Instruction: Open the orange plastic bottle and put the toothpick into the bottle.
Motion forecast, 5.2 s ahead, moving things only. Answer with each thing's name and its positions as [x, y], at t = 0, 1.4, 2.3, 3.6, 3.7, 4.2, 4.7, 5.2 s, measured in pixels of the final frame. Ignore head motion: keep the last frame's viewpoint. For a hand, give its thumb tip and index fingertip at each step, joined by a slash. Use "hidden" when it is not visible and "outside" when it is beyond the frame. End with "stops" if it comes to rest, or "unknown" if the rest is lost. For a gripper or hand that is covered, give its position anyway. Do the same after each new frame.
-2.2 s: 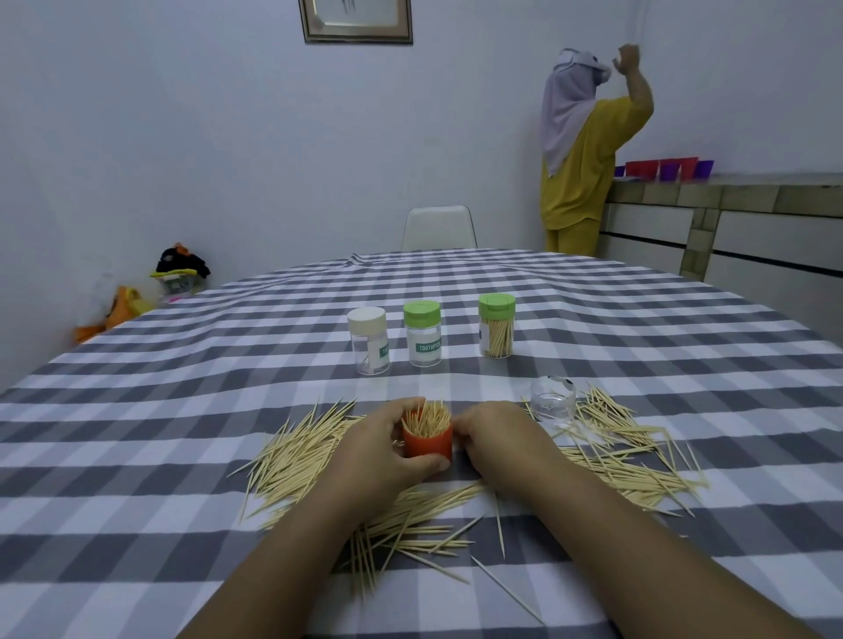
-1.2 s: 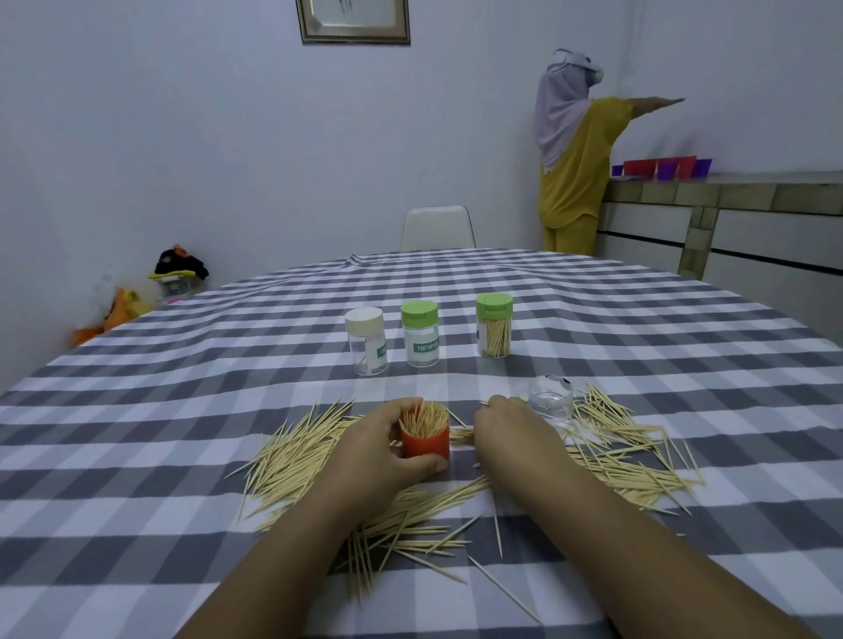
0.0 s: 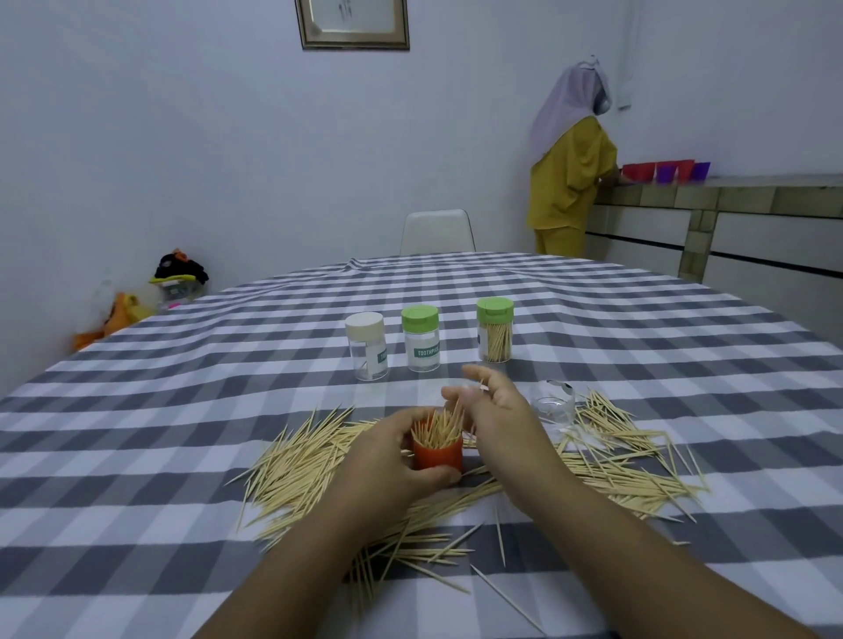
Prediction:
bunch of toothpicks: hidden [535, 455] [499, 440] [491, 371] [488, 370] [460, 411] [449, 427] hidden
right hand: [462, 378]/[454, 364] [568, 446]/[536, 446] [533, 450]/[523, 431] [489, 365]/[475, 366] [481, 367]/[467, 370] [458, 388]/[455, 362] [446, 389]/[442, 365] [468, 385]/[455, 362]

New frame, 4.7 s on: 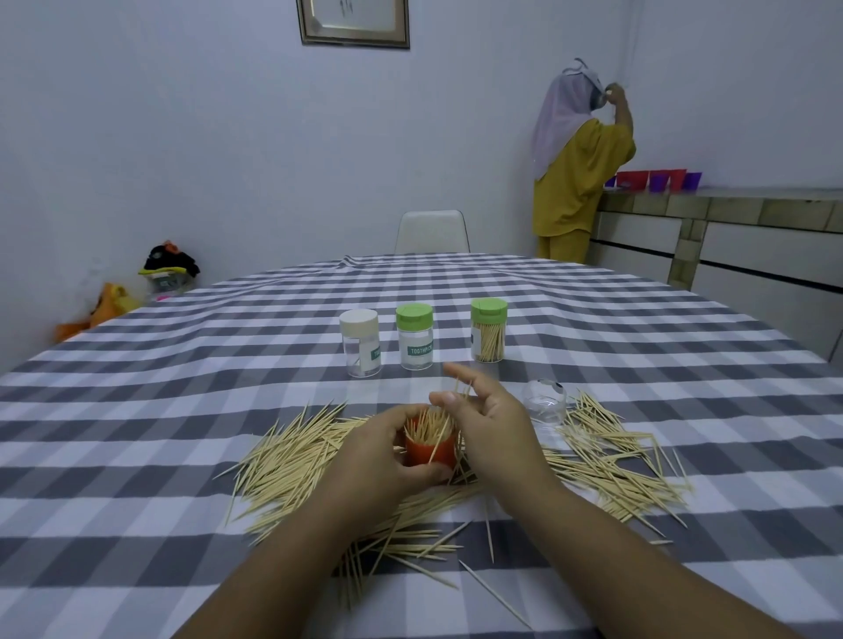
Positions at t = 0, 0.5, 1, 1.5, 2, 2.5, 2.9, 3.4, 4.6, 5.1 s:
single toothpick: hidden [438, 441] [438, 441] [438, 441] [443, 444] [458, 405] hidden hidden hidden hidden
bunch of toothpicks: hidden hidden hidden hidden hidden hidden hidden [483, 444] [458, 448] [483, 399]
left hand: [452, 471]/[439, 402] [449, 473]/[436, 403] [451, 471]/[434, 400] [451, 471]/[432, 399] [452, 472]/[432, 403] [451, 470]/[429, 397] [450, 469]/[428, 397] [445, 467]/[423, 395] stops
right hand: [440, 387]/[436, 362] [462, 383]/[448, 361] [451, 382]/[441, 386] [433, 410]/[440, 414] [427, 434]/[437, 404] [475, 369]/[469, 379] [472, 393]/[457, 380] [514, 448]/[494, 452] [485, 449]/[473, 435] [502, 410]/[492, 429]

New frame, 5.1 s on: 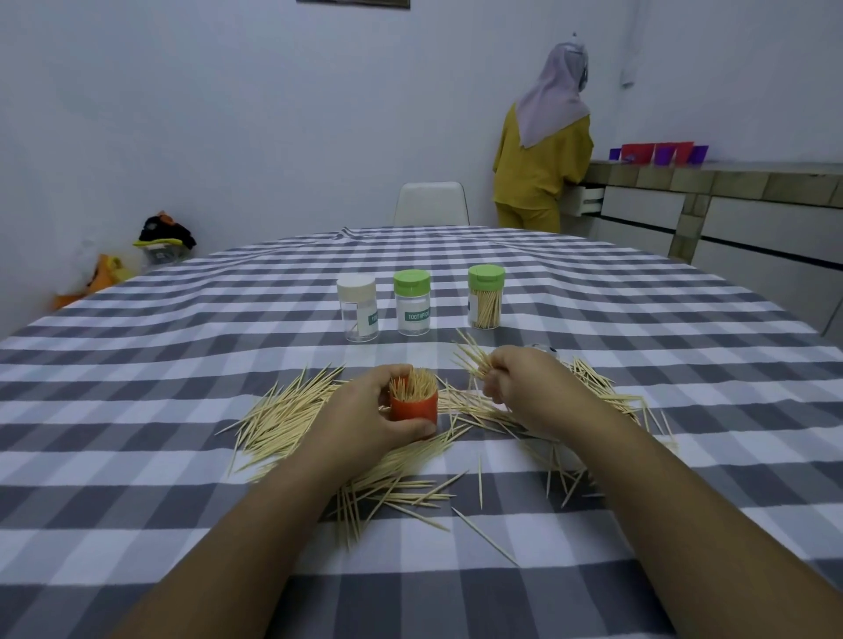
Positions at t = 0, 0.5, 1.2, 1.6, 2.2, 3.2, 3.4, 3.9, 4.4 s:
bunch of toothpicks: [478, 361] [483, 327] [456, 355] [443, 376] hidden hidden hidden hidden hidden
left hand: [436, 424]/[414, 358] [449, 425]/[425, 358] [448, 428]/[430, 362] [449, 428]/[429, 362] [448, 428]/[437, 364] [423, 418]/[417, 372] [423, 418]/[415, 370] stops
right hand: [496, 372]/[487, 390] [475, 324]/[457, 328] [442, 348]/[433, 347] [458, 335]/[436, 351] [431, 356]/[425, 340] [460, 387]/[458, 370] [469, 407]/[465, 393] [518, 437]/[502, 421] [439, 411]/[452, 379]

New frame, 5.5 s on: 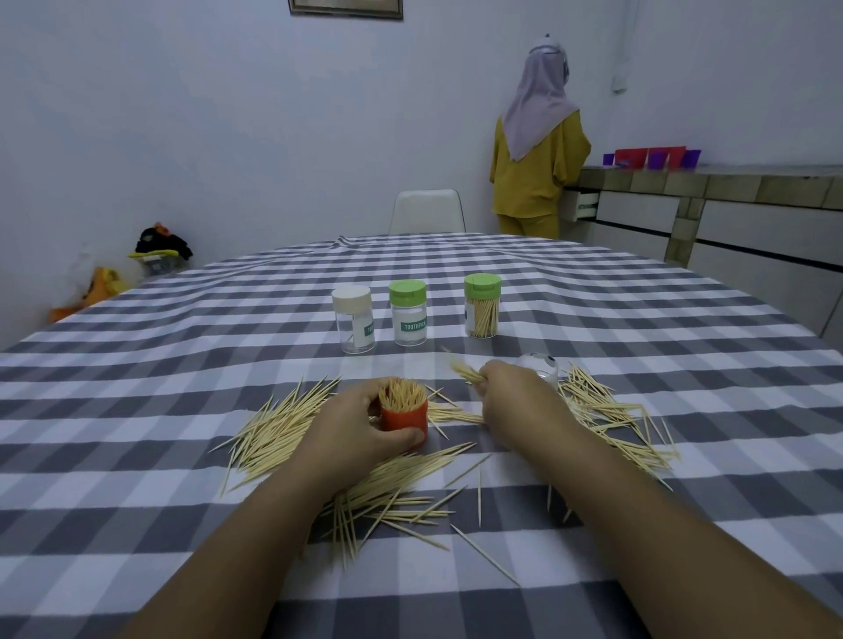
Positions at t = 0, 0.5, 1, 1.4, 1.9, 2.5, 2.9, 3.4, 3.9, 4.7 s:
orange plastic bottle: [404, 416] [426, 422] [425, 423] [425, 422] [425, 423] [424, 422] [405, 415] [391, 408] [391, 409] [418, 423]
bunch of toothpicks: [468, 373] [485, 338] [454, 359] [438, 386] [426, 387] hidden hidden hidden hidden hidden
bunch of toothpicks: hidden hidden hidden hidden hidden hidden [417, 469] [408, 473] [399, 476] [475, 340]
left hand: [426, 430]/[413, 380] [447, 440]/[436, 388] [446, 444]/[439, 391] [447, 445]/[440, 390] [447, 444]/[439, 391] [447, 443]/[447, 399] [430, 436]/[423, 387] [406, 433]/[406, 387] [409, 432]/[403, 381] [436, 444]/[426, 374]
right hand: [491, 394]/[481, 389] [477, 331]/[458, 334] [436, 356]/[426, 357] [450, 342]/[444, 323] [464, 326]/[444, 328] [430, 362]/[421, 330] [430, 363]/[411, 355] [388, 492]/[355, 461] [418, 459]/[395, 451] [471, 335]/[456, 339]

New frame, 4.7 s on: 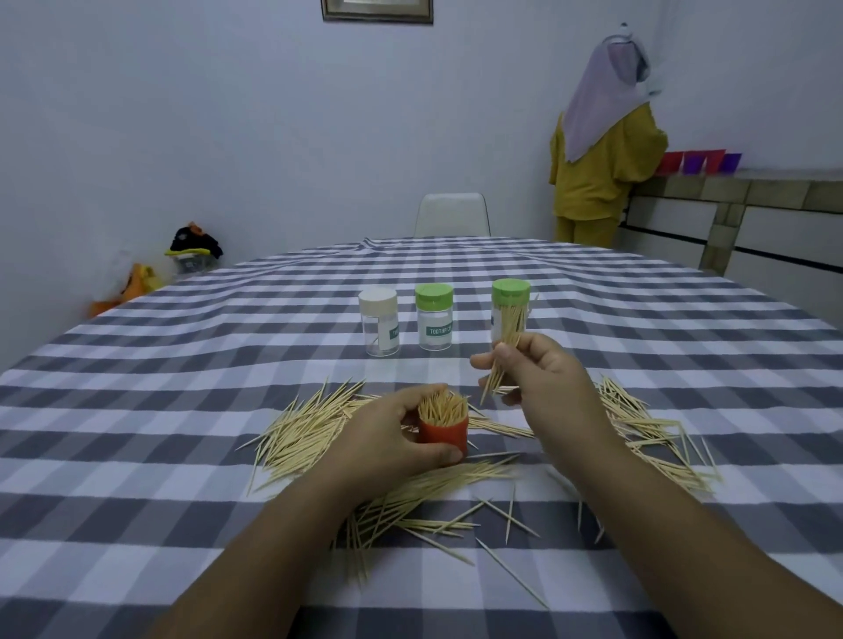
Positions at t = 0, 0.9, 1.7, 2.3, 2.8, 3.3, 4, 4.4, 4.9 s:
orange plastic bottle: [444, 431] [450, 432] [442, 431] [438, 423] [435, 423] [443, 423] [432, 413] [431, 418] [432, 421]
clear plastic lid: [567, 385] [567, 385] [567, 385] [567, 385] [567, 385] [536, 392] [488, 402] [491, 412] [485, 401]
bunch of toothpicks: [506, 348] [460, 403] hidden hidden hidden hidden hidden hidden hidden
left hand: [462, 453]/[453, 380] [470, 458]/[465, 388] [470, 450]/[470, 408] [467, 441]/[468, 413] [465, 438]/[459, 396] [471, 439]/[442, 362] [456, 426]/[429, 354] [456, 430]/[436, 358] [458, 438]/[443, 362]
right hand: [501, 343]/[485, 346] [477, 358]/[460, 367] [442, 377]/[443, 330] [447, 385]/[439, 355] [441, 385]/[431, 358] [530, 375]/[549, 342] [472, 423]/[472, 357] [465, 442]/[456, 364] [467, 423]/[467, 375]

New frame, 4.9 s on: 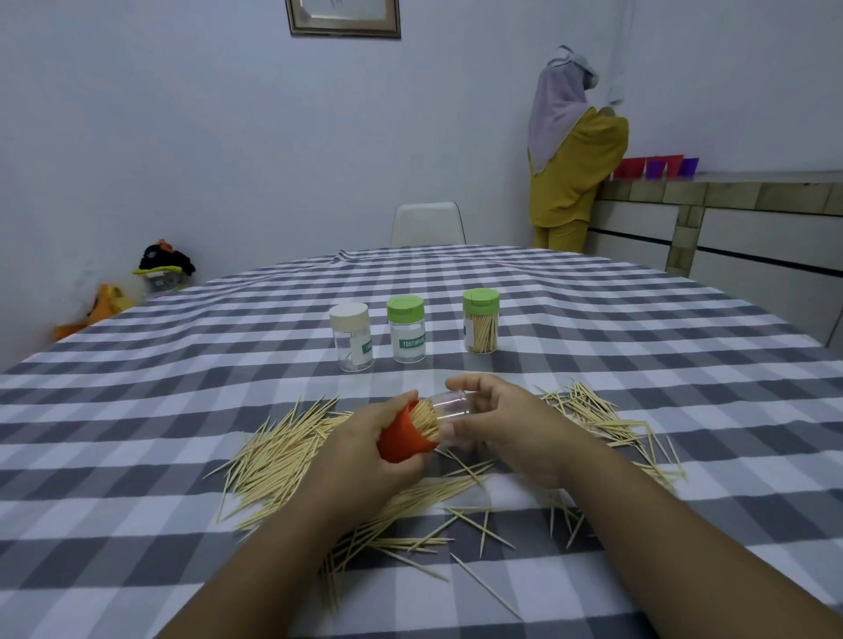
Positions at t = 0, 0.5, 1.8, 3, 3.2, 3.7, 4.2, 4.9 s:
orange plastic bottle: [404, 436] [409, 437] [412, 437] [418, 436] [420, 436] [409, 438] [427, 421] [442, 344]
clear plastic lid: [454, 414] [454, 413] [436, 404] [434, 405] [430, 403] [415, 417] [438, 390] [442, 313]
left hand: [431, 452]/[414, 375] [434, 453]/[417, 379] [443, 455]/[436, 403] [448, 456]/[439, 419] [447, 461]/[433, 413] [434, 465]/[422, 427] [450, 439]/[431, 367] [421, 317]/[402, 285]
right hand: [438, 437]/[438, 388] [441, 389]/[429, 397] [409, 414]/[421, 367] [413, 410]/[421, 367] [406, 417]/[411, 370] [395, 439]/[392, 373] [426, 420]/[443, 355] [434, 328]/[449, 296]

